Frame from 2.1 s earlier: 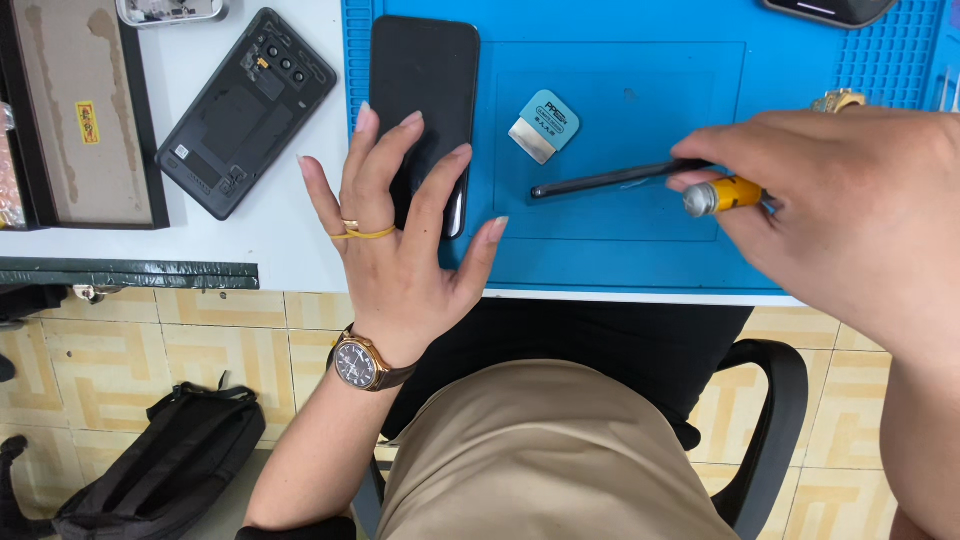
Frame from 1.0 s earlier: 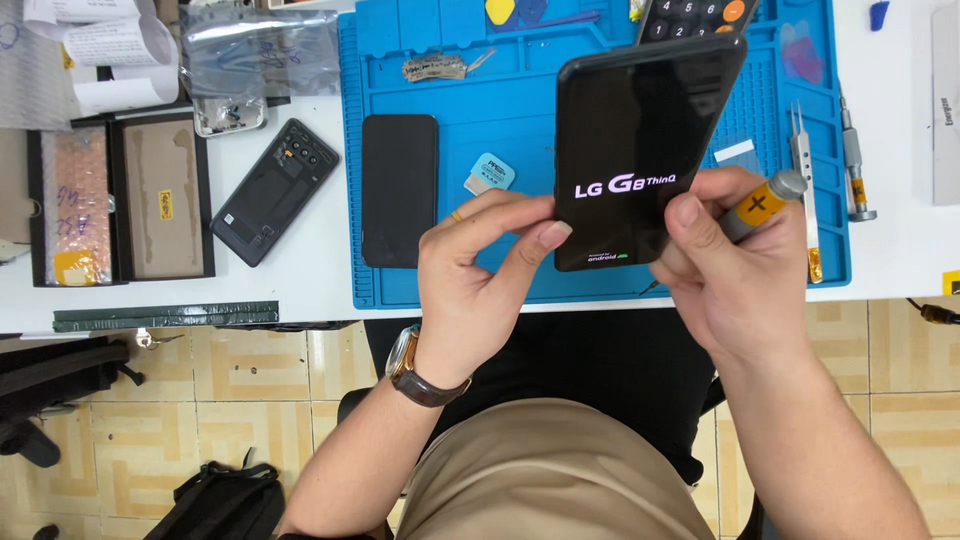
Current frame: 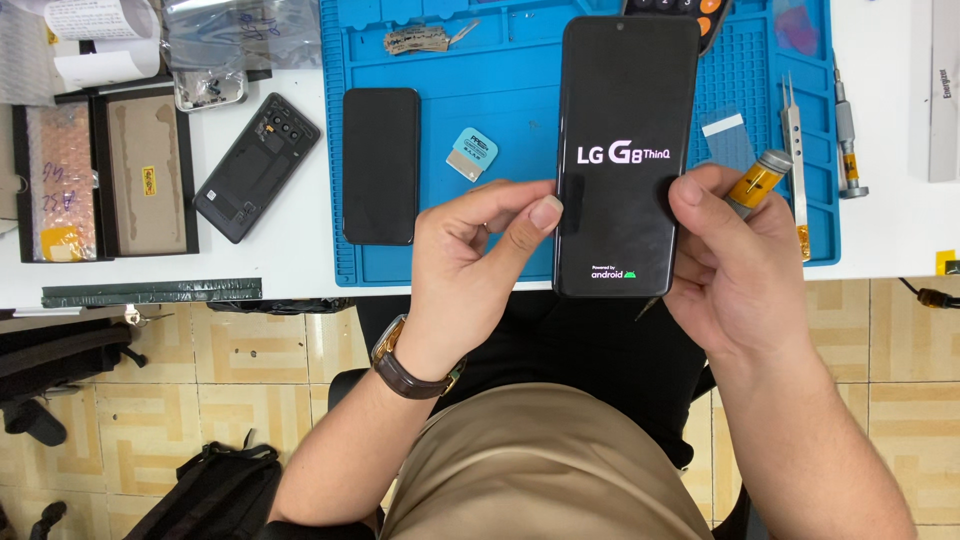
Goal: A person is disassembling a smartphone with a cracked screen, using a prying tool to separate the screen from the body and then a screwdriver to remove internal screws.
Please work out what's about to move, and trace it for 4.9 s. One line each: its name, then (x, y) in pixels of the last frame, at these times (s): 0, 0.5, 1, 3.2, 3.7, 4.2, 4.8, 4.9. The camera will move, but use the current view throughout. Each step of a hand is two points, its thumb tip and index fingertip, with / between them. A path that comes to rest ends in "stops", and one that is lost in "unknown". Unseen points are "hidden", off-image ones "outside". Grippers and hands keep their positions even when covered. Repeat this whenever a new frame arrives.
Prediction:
black LG smartphone with back cover removed: (624, 156) (628, 155) (558, 222) (557, 226) (557, 217) (544, 229) (557, 230) (559, 229)
gray precision screwdriver with yellow band marked +: (742, 198) (749, 211) (597, 306) (754, 314) (787, 357) (750, 257) (688, 89) (626, 36)
left hand: (554, 217)/(560, 197) (538, 206)/(546, 185) (413, 214)/(414, 190) (558, 253)/(562, 255) (559, 232)/(546, 255) (561, 340)/(552, 258) (618, 342)/(593, 244) (622, 342)/(592, 240)
right hand: (684, 192)/(691, 203) (665, 192)/(682, 208) (594, 251)/(576, 254) (815, 316)/(838, 322) (865, 400)/(894, 390) unknown

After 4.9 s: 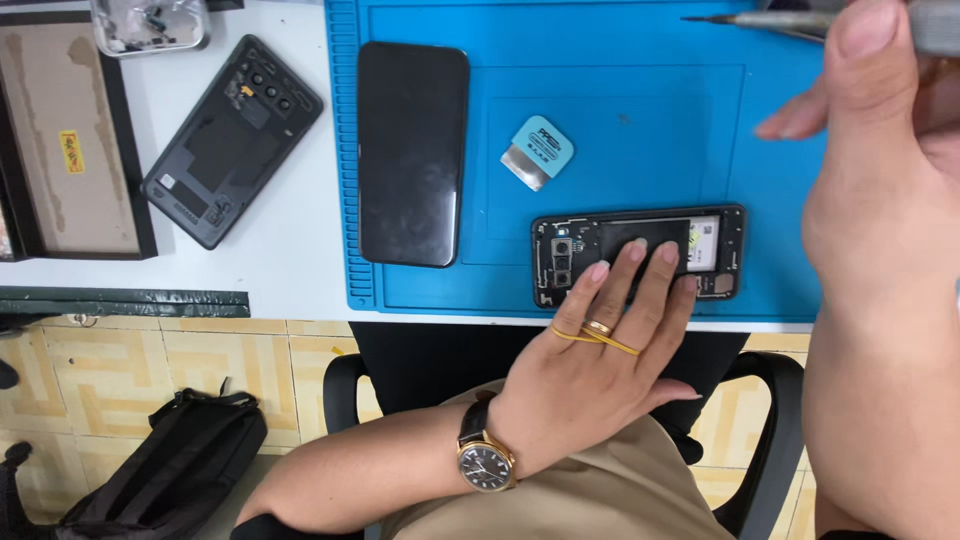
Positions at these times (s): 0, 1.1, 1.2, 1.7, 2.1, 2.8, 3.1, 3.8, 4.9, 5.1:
gray precision screwdriver with yellow band marked +: (825, 24) (869, 211) (887, 292) (870, 333) (867, 334) (844, 307) (733, 285) (770, 301) (761, 299) (739, 294)
left hand: (701, 398)/(691, 285) (695, 367)/(677, 273) (699, 366)/(677, 273) (705, 358)/(671, 286) (706, 353)/(670, 285) (702, 353)/(669, 288) (697, 354)/(671, 292) (701, 363)/(679, 289) (705, 364)/(671, 298) (704, 359)/(671, 299)
right hand: (852, 50)/(823, 45) (891, 242)/(879, 186) (916, 320)/(892, 277) (876, 357)/(860, 313) (879, 354)/(855, 310) (772, 334)/(780, 284) (768, 338)/(740, 283) (771, 338)/(773, 300) (750, 362)/(834, 347) (750, 363)/(820, 331)

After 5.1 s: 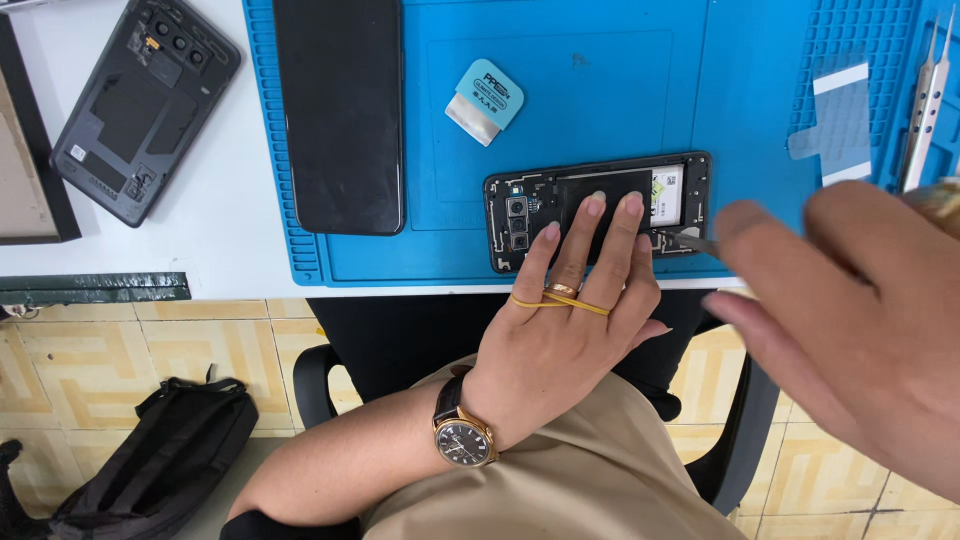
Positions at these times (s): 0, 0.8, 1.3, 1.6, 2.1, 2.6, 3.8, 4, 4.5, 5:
black LG smartphone with back cover removed: (597, 210) (599, 214) (606, 209) (605, 208) (605, 206) (620, 221) (622, 206) (618, 206) (613, 205) (603, 198)
gray precision screwdriver with yellow band marked +: (711, 247) (730, 245) (789, 4) outside outside (863, 280) (844, 302) (840, 306) (832, 315) (853, 341)
left hand: (676, 319)/(639, 256) (676, 309)/(640, 261) (672, 314)/(643, 259) (671, 314)/(645, 262) (667, 315)/(645, 258) (671, 315)/(662, 261) (638, 289)/(623, 297) (638, 289)/(620, 293) (647, 290)/(626, 282) (484, 273)/(438, 177)
right hand: (721, 320)/(795, 283) (709, 303)/(762, 225) (730, 49)/(748, 5) outside outside (917, 285)/(875, 253) (867, 326)/(886, 273) (864, 335)/(868, 292) (851, 340)/(849, 298) (810, 351)/(855, 310)

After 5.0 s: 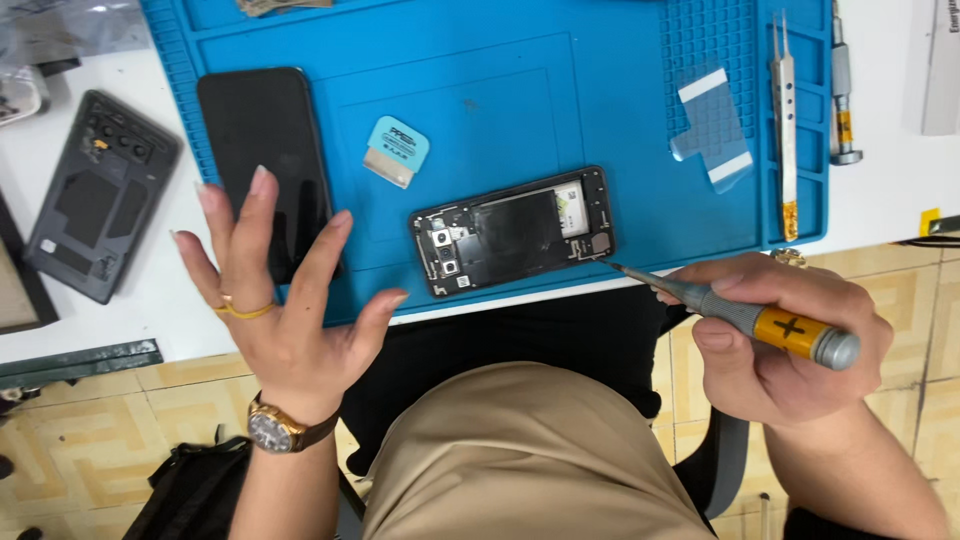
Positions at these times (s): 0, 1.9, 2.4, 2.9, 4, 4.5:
black LG smartphone with back cover removed: (513, 231) (513, 231) (513, 231) (513, 231) (504, 216) (492, 224)
gray precision screwdriver with yellow band marked +: (738, 315) (613, 262) (609, 249) (587, 272) (635, 273) (618, 258)
left hand: (405, 304)/(355, 224) (18, 361)/outside unknown
right hand: (705, 330)/(737, 287) (670, 337)/(600, 302) (658, 312)/(588, 289) (620, 313)/(628, 287) (652, 282)/(649, 293) (604, 314)/(696, 298)

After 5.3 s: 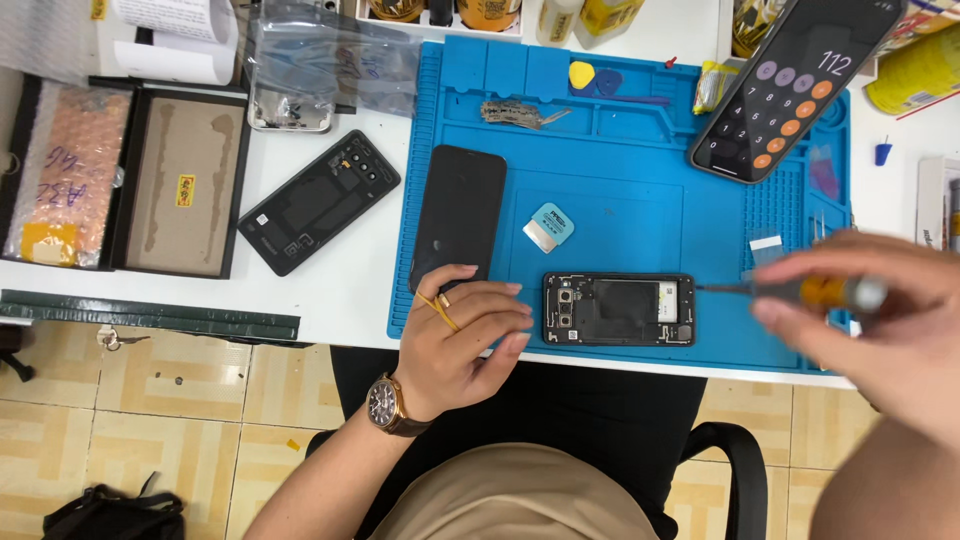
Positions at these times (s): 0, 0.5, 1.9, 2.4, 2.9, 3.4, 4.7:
black LG smartphone with back cover removed: (618, 309) (618, 309) (604, 299) (607, 295) (606, 296) (603, 294) (614, 291)
gray precision screwdriver with yellow band marked +: (795, 291) (710, 125) (667, 308) (658, 319) (659, 334) (655, 290) (636, 374)
left hand: (523, 339)/(528, 337) (534, 330)/(532, 329) (549, 353)/(545, 321) (539, 337)/(537, 331) (549, 342)/(537, 318) (478, 324)/(509, 300) (536, 298)/(555, 289)
right hand: (761, 314)/(759, 278) (705, 126)/(710, 122) (674, 314)/(670, 294) (658, 328)/(666, 304) (645, 333)/(663, 322) (635, 301)/(653, 279) (600, 382)/(615, 352)

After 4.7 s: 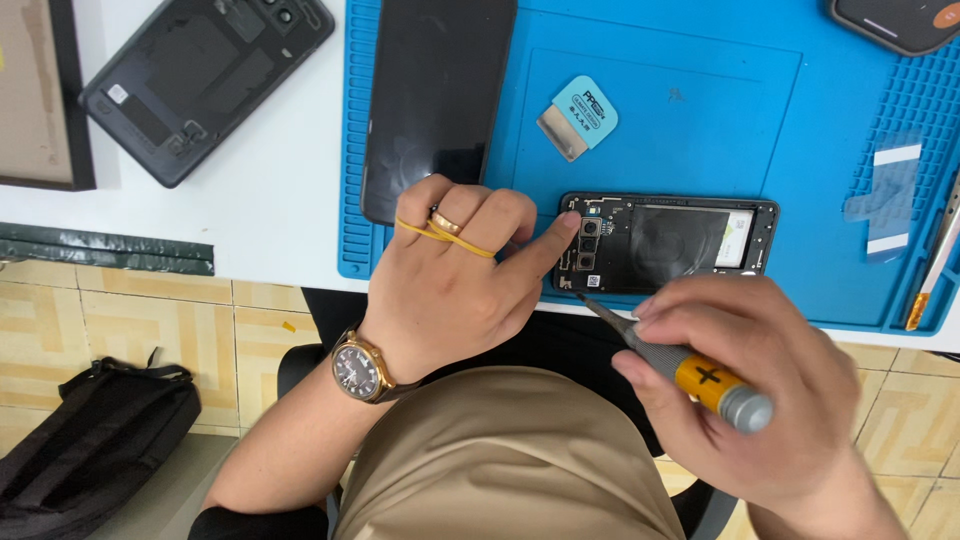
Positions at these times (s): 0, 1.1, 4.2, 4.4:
black LG smartphone with back cover removed: (666, 245) (700, 262) (727, 284) (727, 284)
gray precision screwdriver with yellow band marked +: (678, 364) hidden hidden outside
left hand: (545, 243)/(574, 230) (530, 265)/(582, 241) (89, 384)/outside (362, 339)/(242, 251)
right hand: (624, 369)/(651, 328) (597, 369)/(676, 394) unknown

